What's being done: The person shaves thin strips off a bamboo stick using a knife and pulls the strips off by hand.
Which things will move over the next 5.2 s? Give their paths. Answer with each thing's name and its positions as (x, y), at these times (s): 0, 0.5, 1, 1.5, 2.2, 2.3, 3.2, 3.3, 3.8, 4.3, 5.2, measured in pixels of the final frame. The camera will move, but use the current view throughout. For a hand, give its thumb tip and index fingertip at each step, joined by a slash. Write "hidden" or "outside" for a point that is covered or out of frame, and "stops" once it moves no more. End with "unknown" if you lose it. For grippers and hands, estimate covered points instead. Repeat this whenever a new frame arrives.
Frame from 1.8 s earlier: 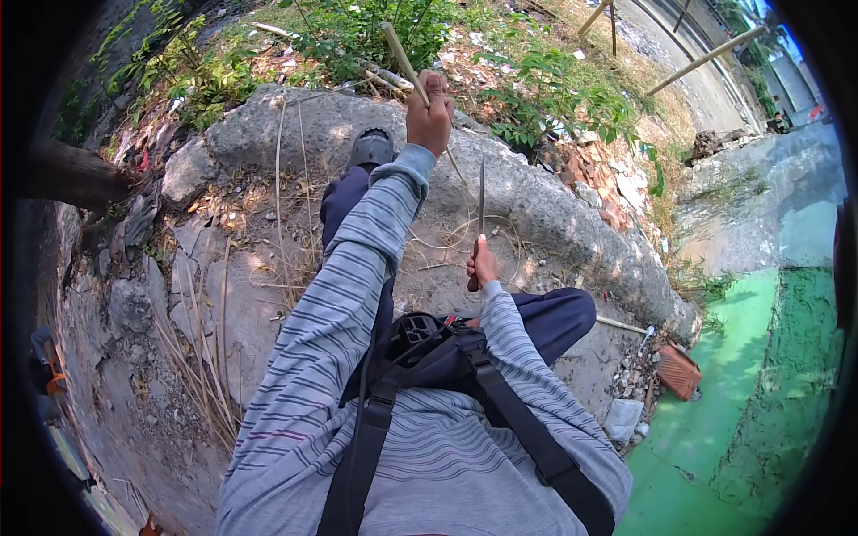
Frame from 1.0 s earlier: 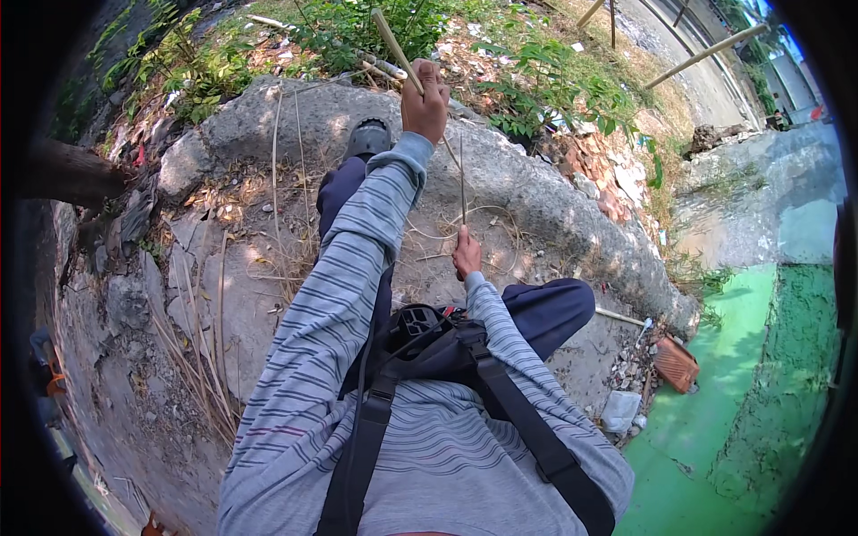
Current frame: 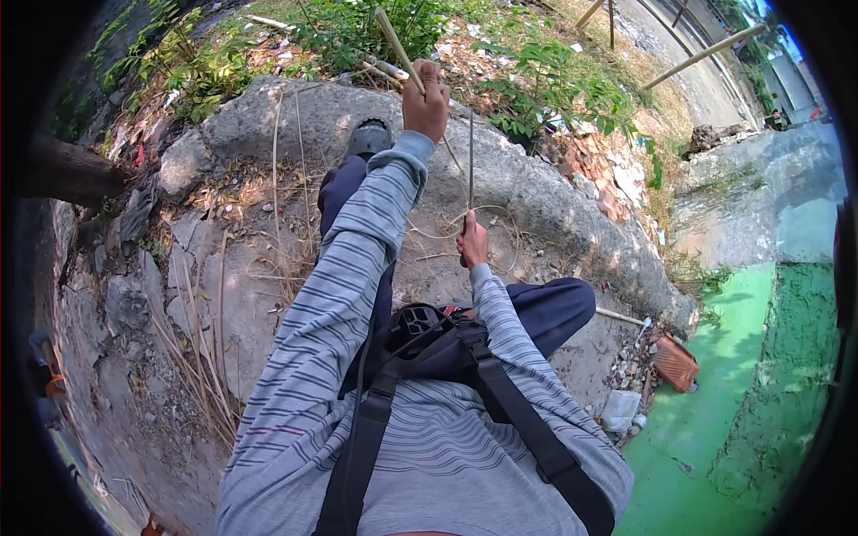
thin bamboo stick: (421, 88) (426, 89) (425, 91) (432, 90) (431, 87) (430, 86) (433, 94) stops
long knife with dark handle: (471, 188) (467, 196) (476, 220) (476, 217) (487, 210) (493, 199) (464, 152) (460, 151) (462, 150) (457, 145) (469, 183)
left hand: (428, 61)/(439, 76) (429, 61)/(441, 77) (431, 61)/(441, 79) (438, 60)/(449, 78) (437, 60)/(449, 77) (436, 59)/(448, 77) (444, 67)/(457, 87) (444, 67)/(457, 87) (451, 69)/(460, 96) (445, 67)/(457, 99) (453, 66)/(463, 99)
right hand: (472, 211)/(465, 235) (463, 212)/(462, 234) (466, 245)/(470, 249) (463, 241)/(465, 247) (470, 239)/(474, 243) (473, 234)/(476, 238) (449, 195)/(456, 202) (443, 195)/(450, 202) (445, 199)/(452, 203) (445, 197)/(448, 206) (459, 221)/(462, 226)

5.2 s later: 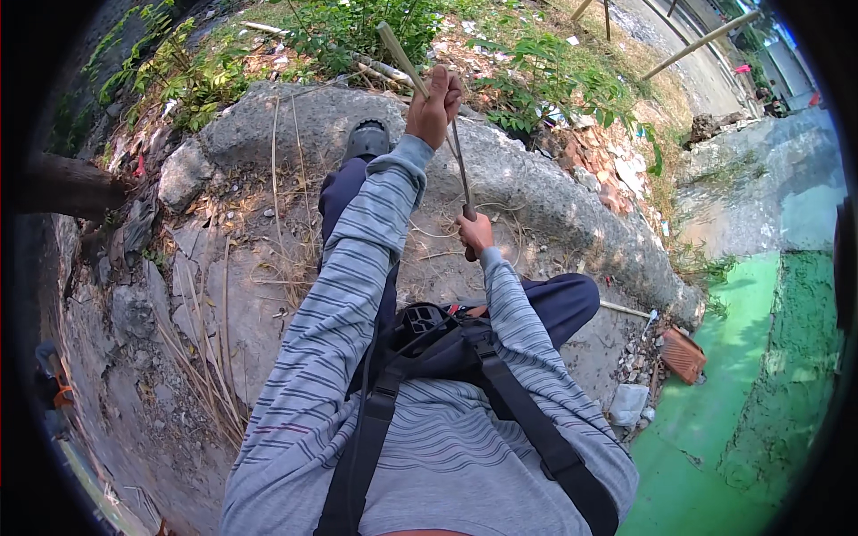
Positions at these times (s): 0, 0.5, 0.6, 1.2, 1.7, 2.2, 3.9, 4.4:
thin bamboo stick: (425, 94) (429, 94) (433, 96) (435, 100) (417, 107) (411, 118) (395, 138) (376, 137)
long knife with dark handle: (464, 181) (462, 185) (470, 196) (471, 205) (461, 181) (477, 206) (463, 185) (443, 176)
left hand: (436, 66)/(449, 97) (437, 63)/(450, 98) (441, 65)/(451, 100) (462, 77)/(463, 93) (447, 94)/(441, 86) (445, 92)/(434, 115) (412, 105)/(413, 141) (386, 104)/(392, 140)
right hand: (456, 219)/(459, 224) (448, 214)/(450, 218) (457, 219)/(458, 224) (462, 236)/(467, 241) (452, 224)/(459, 228) (464, 240)/(469, 244) (448, 217)/(451, 227) (436, 217)/(439, 226)

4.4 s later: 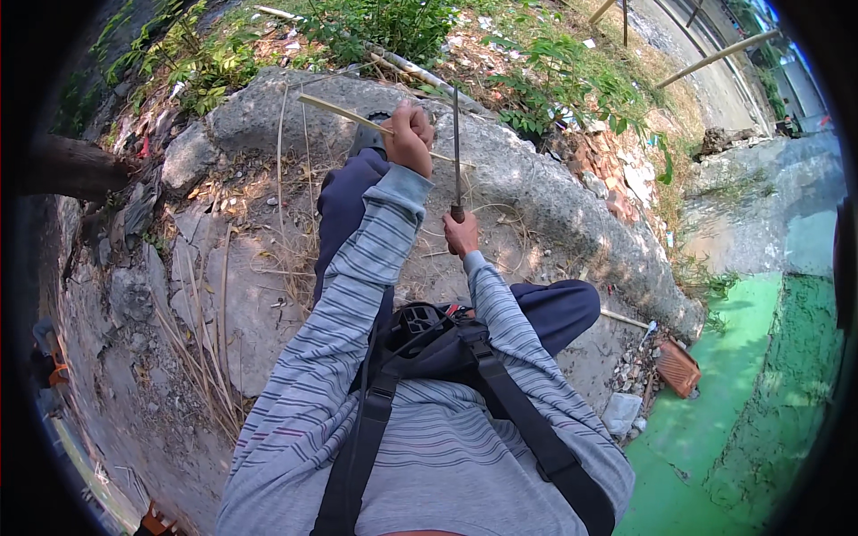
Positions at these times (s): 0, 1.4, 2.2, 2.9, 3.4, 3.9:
thin bamboo stick: (391, 133) (399, 131) (399, 139) (393, 145) (402, 145) (416, 148)
long knife with dark handle: (457, 174) (472, 203) (485, 210) (460, 184) (462, 188) (470, 171)
left hand: (404, 99)/(408, 137) (412, 101)/(417, 137) (395, 104)/(428, 145) (384, 109)/(414, 150) (394, 106)/(421, 151) (426, 112)/(432, 160)
right hand: (446, 216)/(449, 225) (461, 240)/(464, 246) (470, 237)/(476, 251) (451, 226)/(455, 233) (450, 224)/(453, 230) (458, 216)/(463, 221)

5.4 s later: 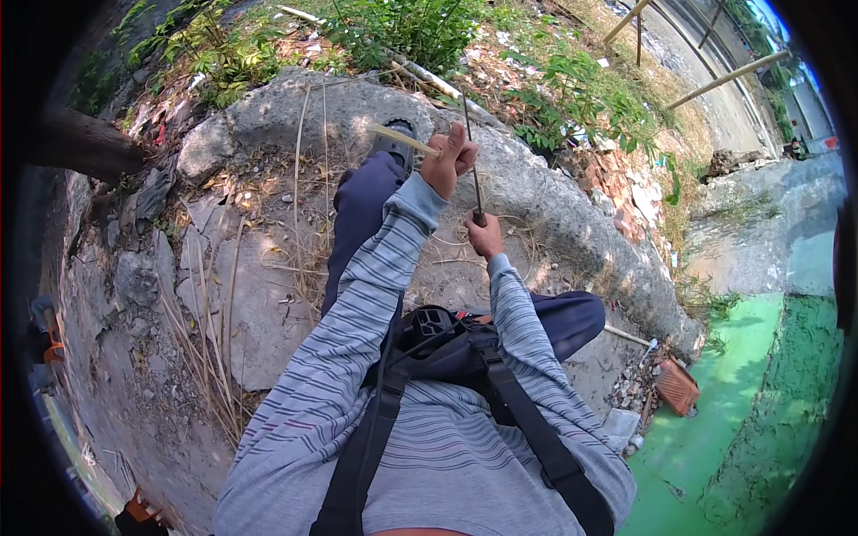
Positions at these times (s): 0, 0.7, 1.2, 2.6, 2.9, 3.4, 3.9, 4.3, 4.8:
thin bamboo stick: (434, 151) (440, 157) (435, 156) (427, 194) (426, 190) (422, 164) (432, 159) (422, 161) (414, 152)
long knife with dark handle: (476, 182) (494, 225) (496, 231) (492, 226) (492, 230) (491, 210) (488, 222) (489, 211) (480, 215)
left hand: (456, 123)/(452, 168) (460, 123)/(454, 168) (454, 123)/(451, 169) (458, 159)/(443, 197) (455, 155)/(442, 195) (419, 133)/(445, 167) (441, 133)/(456, 160) (424, 137)/(446, 172) (408, 126)/(437, 164)
right hand: (467, 220)/(472, 228) (481, 250)/(483, 255) (482, 254)/(484, 260) (480, 251)/(483, 254) (481, 252)/(482, 256) (476, 243)/(478, 248) (471, 247)/(474, 252) (474, 241)/(475, 247) (470, 236)/(473, 243)

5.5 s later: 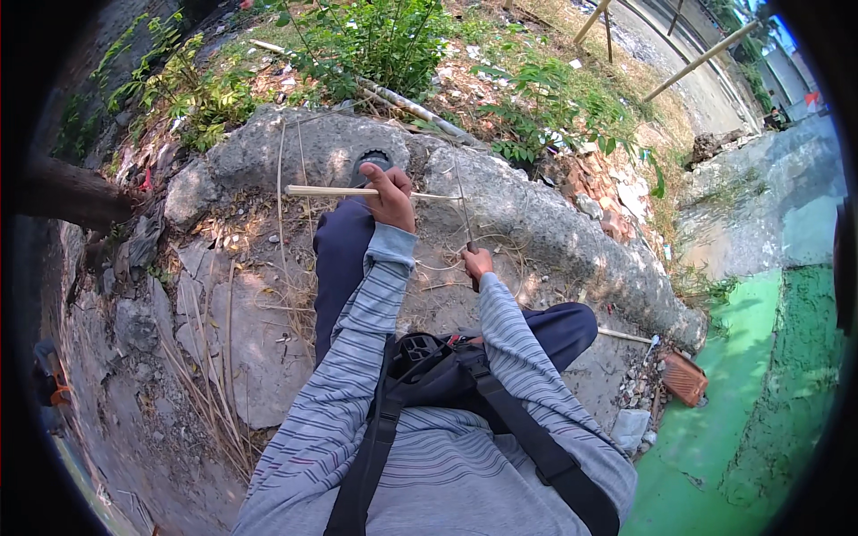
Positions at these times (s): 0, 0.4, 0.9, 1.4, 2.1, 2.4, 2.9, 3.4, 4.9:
thin bamboo stick: (375, 193) (370, 193) (382, 191) (376, 194) (377, 195) (378, 194) (391, 189) (411, 146) (449, 81)
long knife with dark handle: (468, 228) (451, 224) (459, 228) (461, 229) (471, 239) (476, 244) (473, 237) (472, 229) (483, 221)
left hand: (363, 165)/(397, 197) (361, 166)/(394, 197) (368, 166)/(407, 199) (365, 167)/(401, 202) (364, 167)/(402, 202) (366, 164)/(404, 199) (387, 159)/(419, 198) (413, 119)/(430, 156) (453, 58)/(462, 103)
right hand: (461, 253)/(463, 259) (452, 255)/(459, 260) (453, 255)/(458, 262) (455, 253)/(460, 260) (463, 265)/(467, 270) (468, 274)/(471, 278) (473, 262)/(475, 268) (464, 250)/(464, 256) (482, 238)/(475, 254)

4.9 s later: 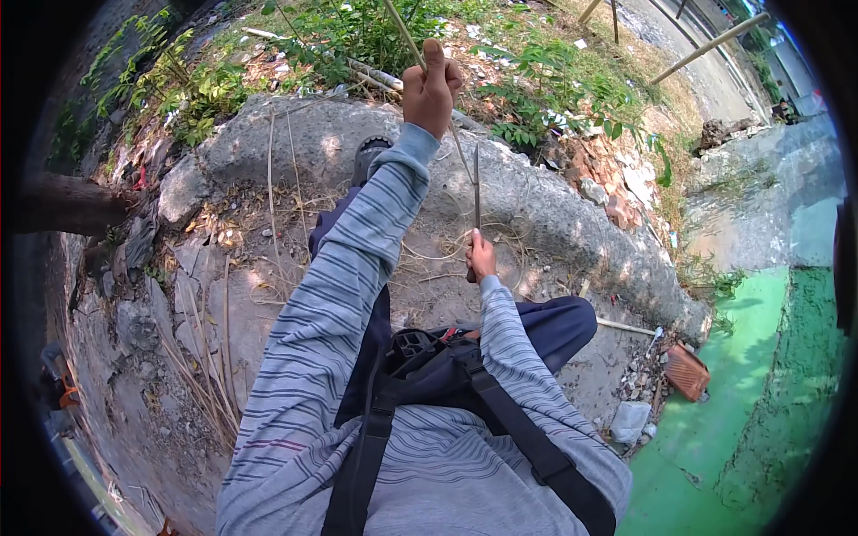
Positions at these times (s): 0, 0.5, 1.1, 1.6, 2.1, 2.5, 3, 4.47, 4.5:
thin bamboo stick: (425, 70) (484, 82) (478, 84) (450, 86) (450, 84) (451, 83) (427, 83) (419, 96) (416, 97)
long knife with dark handle: (477, 212) (499, 227) (493, 229) (486, 222) (491, 240) (492, 254) (503, 248) (489, 229) (492, 229)
left hand: (427, 43)/(442, 93) (498, 58)/(495, 107) (492, 63)/(498, 110) (459, 59)/(470, 106) (452, 57)/(466, 104) (455, 52)/(470, 99) (431, 54)/(448, 89) (459, 72)/(453, 98) (457, 72)/(451, 101)
right hand: (477, 230)/(470, 246) (501, 238)/(489, 253) (489, 246)/(486, 257) (479, 247)/(479, 253) (486, 255)/(479, 268) (485, 269)/(481, 282) (483, 269)/(479, 283) (478, 252)/(478, 257) (478, 253)/(478, 258)

